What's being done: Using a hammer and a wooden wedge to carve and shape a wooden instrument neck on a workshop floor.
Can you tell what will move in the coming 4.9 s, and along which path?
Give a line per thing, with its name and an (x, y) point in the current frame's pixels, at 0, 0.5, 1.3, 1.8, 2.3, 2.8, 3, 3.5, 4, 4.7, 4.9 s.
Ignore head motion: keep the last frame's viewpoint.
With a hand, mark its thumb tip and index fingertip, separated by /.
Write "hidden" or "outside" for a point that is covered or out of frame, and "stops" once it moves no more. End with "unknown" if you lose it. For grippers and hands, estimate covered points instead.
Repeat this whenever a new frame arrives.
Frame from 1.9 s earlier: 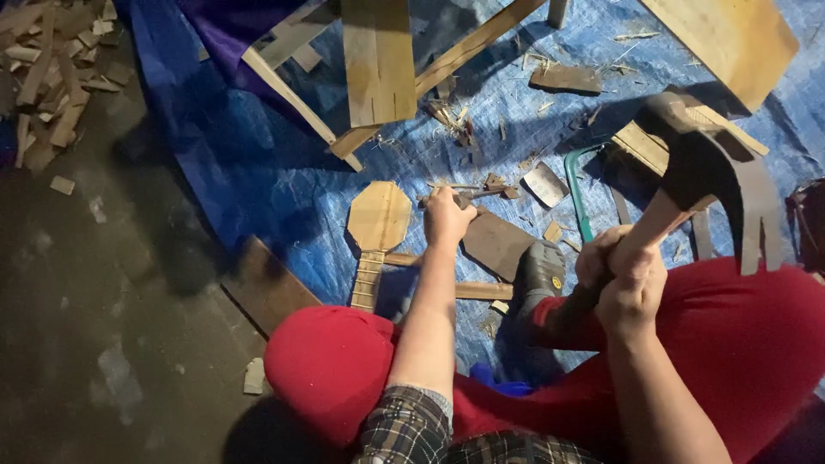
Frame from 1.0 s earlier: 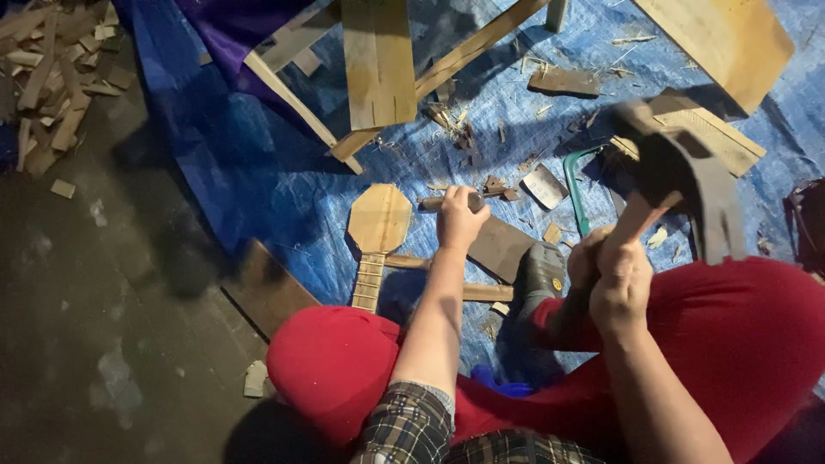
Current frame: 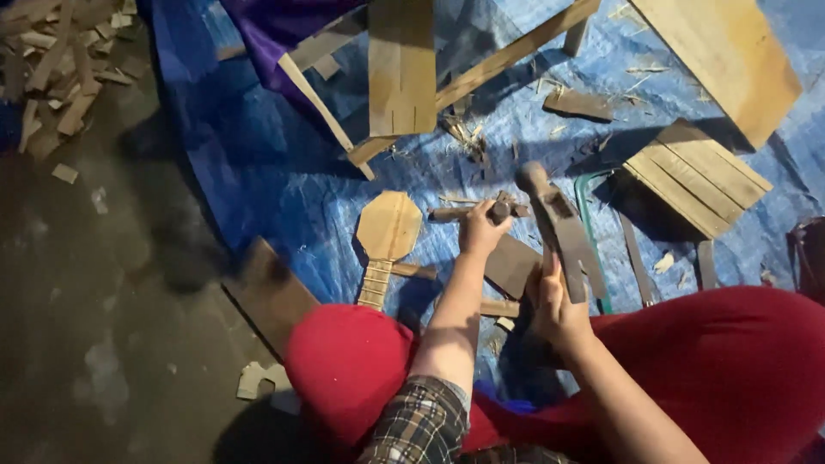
claw hammer: (552, 254) (553, 255) (572, 244) (570, 245) (567, 242) (553, 237) (546, 231) (541, 246) (552, 244) (531, 242) (550, 250)
wooden-handled chisel: (494, 217) (495, 217) (441, 227) (470, 216) (472, 217) (478, 216) (479, 212) (486, 209) (490, 212) stops
left hand: (509, 218)/(498, 206) (508, 220)/(500, 210) (439, 221)/(430, 225) (482, 216)/(462, 209) (490, 218)/(468, 214) (495, 213)/(471, 205) (497, 212)/(473, 200) (502, 211)/(483, 199) (507, 216)/(491, 206) stops
right hand: (545, 265)/(525, 286) (536, 269)/(528, 255) (570, 257)/(540, 282) (570, 256)/(543, 276) (564, 256)/(540, 275) (544, 270)/(545, 258) (542, 248)/(525, 254) (534, 263)/(533, 234) (531, 256)/(524, 245) (527, 256)/(520, 270) (540, 271)/(530, 251)

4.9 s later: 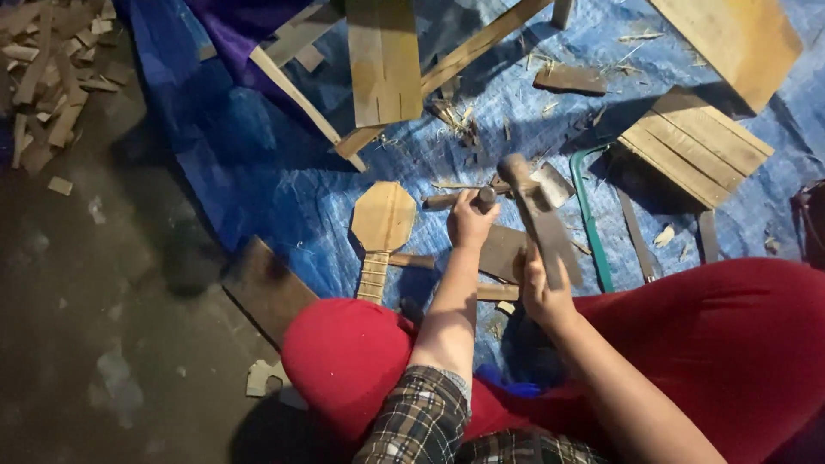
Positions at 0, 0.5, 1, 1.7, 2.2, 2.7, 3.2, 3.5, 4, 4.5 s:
claw hammer: (536, 238) (565, 219) (556, 222) (553, 219) (549, 220) (548, 220) (547, 221) (544, 223) (490, 239) (493, 244)
wooden-handled chisel: (481, 202) (451, 197) (457, 214) (453, 212) (456, 206) (458, 205) (460, 206) (462, 207) (461, 216) (461, 216)
left hand: (498, 208)/(483, 195) (462, 193)/(442, 191) (469, 208)/(459, 202) (464, 218)/(446, 202) (467, 211)/(452, 205) (469, 210)/(456, 207) (470, 211)/(458, 209) (471, 210)/(461, 211) (476, 212)/(471, 214) (468, 211)/(466, 210)
right hand: (527, 261)/(517, 240) (560, 235)/(534, 259) (556, 235)/(531, 252) (552, 234)/(528, 252) (547, 234)/(525, 251) (547, 233)/(527, 250) (546, 235)/(526, 251) (540, 236)/(524, 255) (486, 252)/(494, 267) (490, 258)/(499, 271)

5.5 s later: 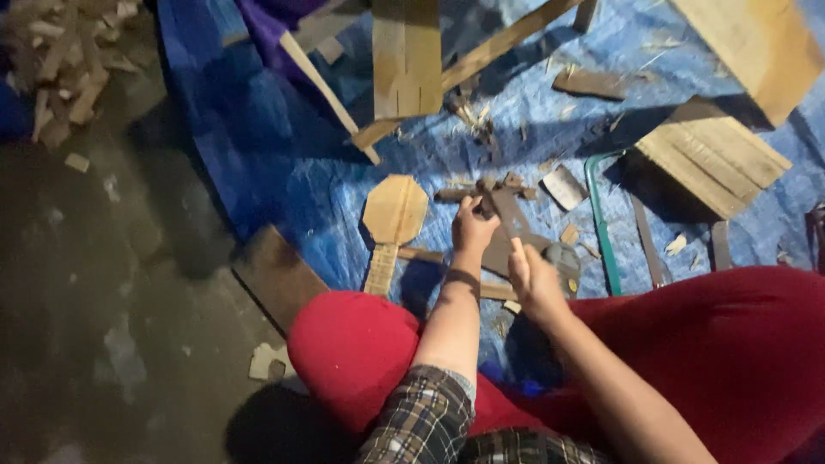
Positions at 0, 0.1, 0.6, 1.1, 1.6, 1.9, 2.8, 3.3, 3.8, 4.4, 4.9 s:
claw hammer: (517, 242) (526, 232) (568, 213) (557, 212) (520, 226) (515, 234) (552, 210) (520, 213) (494, 215) (480, 237) (564, 237)
wooden-handled chisel: (482, 211) (483, 209) (466, 201) (472, 204) (481, 210) (480, 211) (449, 204) (459, 202) (457, 203) (451, 203) (438, 113)
left hand: (494, 216)/(487, 207) (495, 213)/(485, 205) (479, 205)/(461, 203) (482, 210)/(470, 208) (495, 213)/(487, 205) (495, 217)/(487, 207) (459, 205)/(445, 202) (471, 205)/(454, 201) (472, 206)/(455, 202) (464, 199)/(445, 198) (458, 120)/(441, 93)
right hand: (510, 256)/(512, 267) (525, 254)/(515, 262) (555, 247)/(525, 265) (550, 245)/(526, 262) (512, 247)/(511, 267) (511, 251)/(511, 268) (543, 241)/(525, 258) (525, 245)/(518, 263) (499, 251)/(500, 263) (507, 247)/(501, 260) (577, 216)/(591, 223)

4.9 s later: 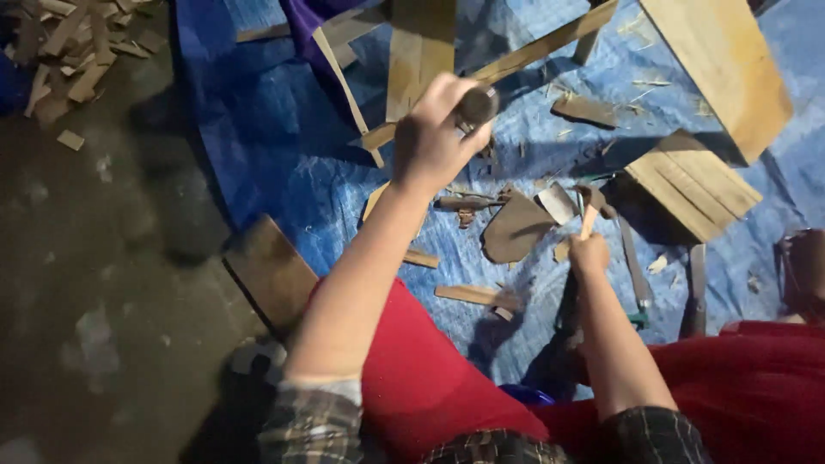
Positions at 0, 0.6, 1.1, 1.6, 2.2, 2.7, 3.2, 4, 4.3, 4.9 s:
claw hammer: (584, 235) (589, 157) (582, 155) (611, 203) (619, 239) (612, 243) (615, 248) (611, 241) (616, 238) (646, 227)
wooden-handled chisel: (472, 111) (410, 158) (426, 155) (468, 163) (522, 203) (521, 198) (518, 203) (524, 207) (525, 208) (535, 202)
dark brown angular wooden slab: (517, 227) (517, 227) (503, 208) (514, 245) (514, 245) (514, 245) (523, 251) (531, 255) stops
left hand: (489, 120)/(478, 92) (428, 162)/(418, 139) (449, 158)/(438, 134) (483, 172)/(475, 152) (533, 214)/(529, 196) (529, 209)/(524, 190) (528, 216)/(523, 195) (536, 214)/(528, 196) (541, 215)/(526, 201) (548, 210)/(536, 198)
right hand: (573, 233)/(584, 242) (591, 227)/(597, 218) (531, 237)/(537, 221) (568, 265)/(611, 246) (565, 273)/(584, 260) (563, 271)/(580, 261) (481, 275)/(471, 257) (550, 264)/(562, 253) (569, 259)/(605, 242) (609, 237)/(636, 237)

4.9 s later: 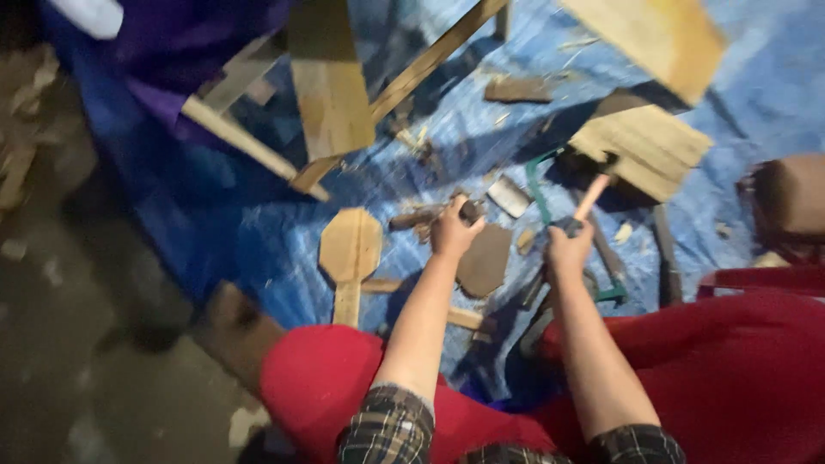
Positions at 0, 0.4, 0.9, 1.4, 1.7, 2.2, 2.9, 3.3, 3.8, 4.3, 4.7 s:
claw hammer: (576, 219) (583, 240) (508, 253) (487, 265) (508, 264) (512, 261) (495, 262) (534, 268) (516, 266) stops
wooden-handled chisel: (468, 214) (475, 214) (474, 225) (473, 220) (473, 220) (443, 213) (473, 218) (479, 217) (478, 216) (480, 220) (482, 223)
left hand: (482, 219)/(468, 210) (487, 220)/(477, 206) (500, 222)/(477, 215) (492, 225)/(483, 216) (485, 230)/(475, 215) (454, 225)/(445, 220) (484, 226)/(473, 214) (487, 225)/(477, 215) (489, 225)/(478, 212) (489, 228)/(482, 214) (491, 231)/(482, 215)
right hand: (552, 228)/(579, 220) (524, 242)/(534, 217) (503, 261)/(504, 256) (492, 275)/(499, 277) (520, 271)/(507, 264) (526, 273)/(509, 264) (500, 278)/(506, 266) (534, 298)/(519, 270) (522, 291)/(509, 272) (508, 284)/(513, 273) (517, 272)/(503, 275)

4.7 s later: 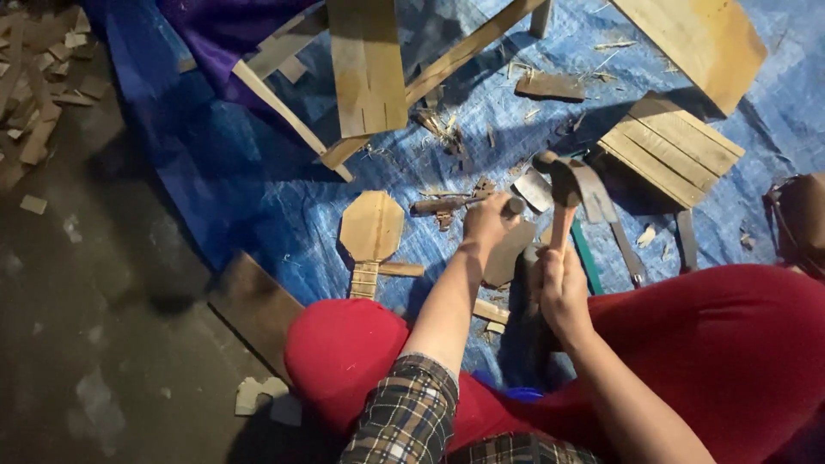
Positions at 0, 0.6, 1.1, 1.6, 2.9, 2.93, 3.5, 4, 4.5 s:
claw hammer: (559, 237) (582, 228) (577, 229) (577, 229) (535, 238) (534, 239) (533, 238) (573, 228) (571, 227)
wooden-handled chisel: (509, 210) (454, 209) (463, 204) (481, 201) (501, 203) (500, 206) (492, 211) (446, 212) (464, 200)
left hand: (519, 219)/(510, 202) (456, 212)/(450, 212) (467, 206)/(458, 206) (490, 211)/(479, 203) (513, 209)/(507, 198) (512, 210)/(506, 199) (507, 213)/(496, 194) (449, 212)/(446, 215) (478, 210)/(467, 210)
right hand: (552, 253)/(536, 257) (579, 245)/(554, 247) (575, 244)/(552, 244) (569, 243)/(551, 244) (528, 254)/(527, 261) (529, 253)/(528, 260) (535, 248)/(527, 258) (570, 245)/(546, 243) (571, 242)/(547, 243)

